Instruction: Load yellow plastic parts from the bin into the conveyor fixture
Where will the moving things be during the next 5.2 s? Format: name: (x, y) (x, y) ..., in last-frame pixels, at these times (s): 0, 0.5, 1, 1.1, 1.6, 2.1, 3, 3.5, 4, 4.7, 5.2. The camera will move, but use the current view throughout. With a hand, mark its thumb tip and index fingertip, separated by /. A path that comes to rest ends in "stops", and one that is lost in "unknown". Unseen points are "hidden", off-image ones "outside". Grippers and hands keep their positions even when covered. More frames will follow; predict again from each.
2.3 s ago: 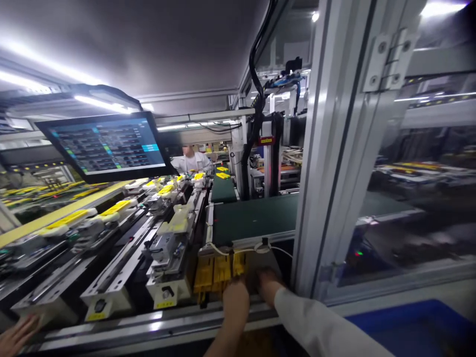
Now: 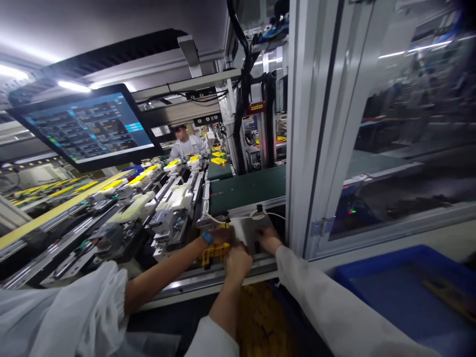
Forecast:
left hand: (246, 249)/(244, 251) (246, 248)/(244, 251) (245, 247)/(243, 250) (246, 247)/(243, 250) (246, 247)/(243, 250) (246, 247)/(243, 250) (240, 254)/(241, 253) (240, 257)/(240, 254) (241, 255)/(240, 253) (251, 249)/(247, 249) (252, 248)/(248, 247)

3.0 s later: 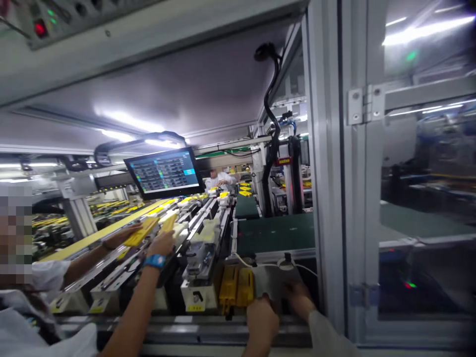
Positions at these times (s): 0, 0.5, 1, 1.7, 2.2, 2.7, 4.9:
left hand: (269, 306)/(269, 305) (269, 310)/(268, 306) (269, 306)/(268, 305) (281, 303)/(276, 303) (282, 303)/(276, 300) (282, 303)/(278, 302) (279, 310)/(275, 311)

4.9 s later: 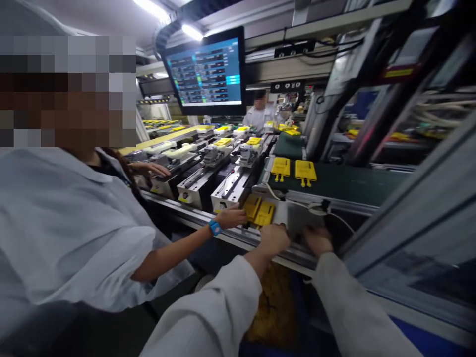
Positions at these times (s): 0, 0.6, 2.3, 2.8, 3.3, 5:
yellow plastic tag with two prongs: (305, 171) (305, 171) (305, 171) (305, 171) (305, 171) (326, 183)
left hand: (285, 235)/(280, 234) (285, 229)/(280, 229) (287, 231)/(280, 232) (284, 234)/(279, 231) (286, 232)/(279, 231) (316, 192)/(332, 187)

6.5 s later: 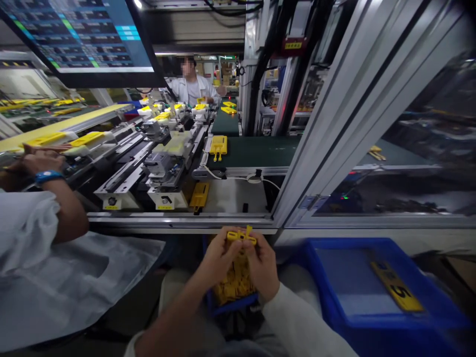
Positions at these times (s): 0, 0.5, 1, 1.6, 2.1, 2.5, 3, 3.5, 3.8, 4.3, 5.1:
yellow plastic tag with two prongs: (241, 238) (220, 192) stops
yellow plastic tag with two prongs: (219, 146) (219, 146) (221, 143) (240, 186) (229, 272) (229, 275) (230, 247) (228, 196) (230, 197) stops
yellow plastic tag with two prongs: hidden hidden hidden hidden hidden hidden (285, 142) (285, 142) (285, 142) (266, 158) (226, 276)
left hand: (240, 242)/(243, 237) (214, 201)/(219, 199) (233, 155)/(224, 146) (239, 193)/(239, 185) (233, 255)/(232, 247) (232, 258)/(234, 250) (227, 244)/(229, 247) (232, 176)/(231, 171) (261, 168)/(257, 158) (262, 177)/(267, 161) (232, 254)/(229, 243)
right hand: (247, 242)/(242, 236) (243, 270)/(242, 272) (236, 277)/(231, 274) (236, 266)/(235, 266) (246, 250)/(246, 245) (236, 252)/(232, 250) (233, 249)/(230, 245) (235, 206)/(231, 204) (240, 208)/(236, 207) (240, 276)/(234, 272) (243, 248)/(241, 246)

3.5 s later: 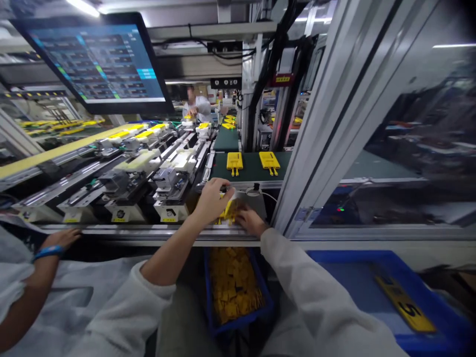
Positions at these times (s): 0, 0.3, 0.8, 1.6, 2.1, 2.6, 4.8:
yellow plastic tag with two prongs: (269, 160) (269, 160) (259, 175) (226, 282) (231, 273) (245, 244) (225, 210)
yellow plastic tag with two prongs: (234, 161) (234, 161) (234, 161) (234, 161) (234, 161) (234, 161) (198, 296)
left hand: (232, 189)/(231, 185) (258, 182)/(255, 172) (260, 190)/(264, 175) (232, 264)/(230, 253) (236, 262)/(235, 253) (243, 241)/(246, 241) (197, 278)/(197, 278)
right hand: (236, 217)/(231, 216) (241, 219)/(237, 219) (242, 290)/(236, 285) (243, 258)/(240, 256) (240, 256)/(236, 249) (251, 251)/(248, 245) (224, 277)/(224, 276)

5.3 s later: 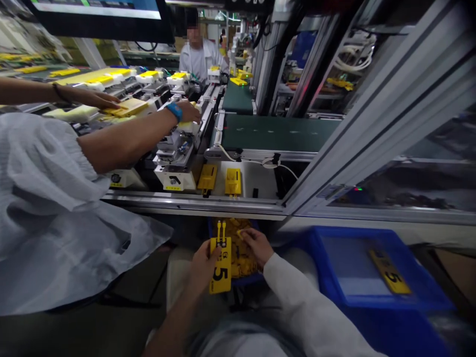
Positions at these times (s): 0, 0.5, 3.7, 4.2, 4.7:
yellow plastic tag with two prongs: (220, 265) (240, 264) (208, 172) (208, 172) hidden
left hand: (222, 247)/(219, 245) (242, 247)/(241, 239) (238, 203)/(227, 179) (263, 188)/(260, 168) (280, 146)/(266, 129)
right hand: (242, 235)/(241, 235) (248, 244)/(244, 243) (226, 174)/(224, 177) unknown

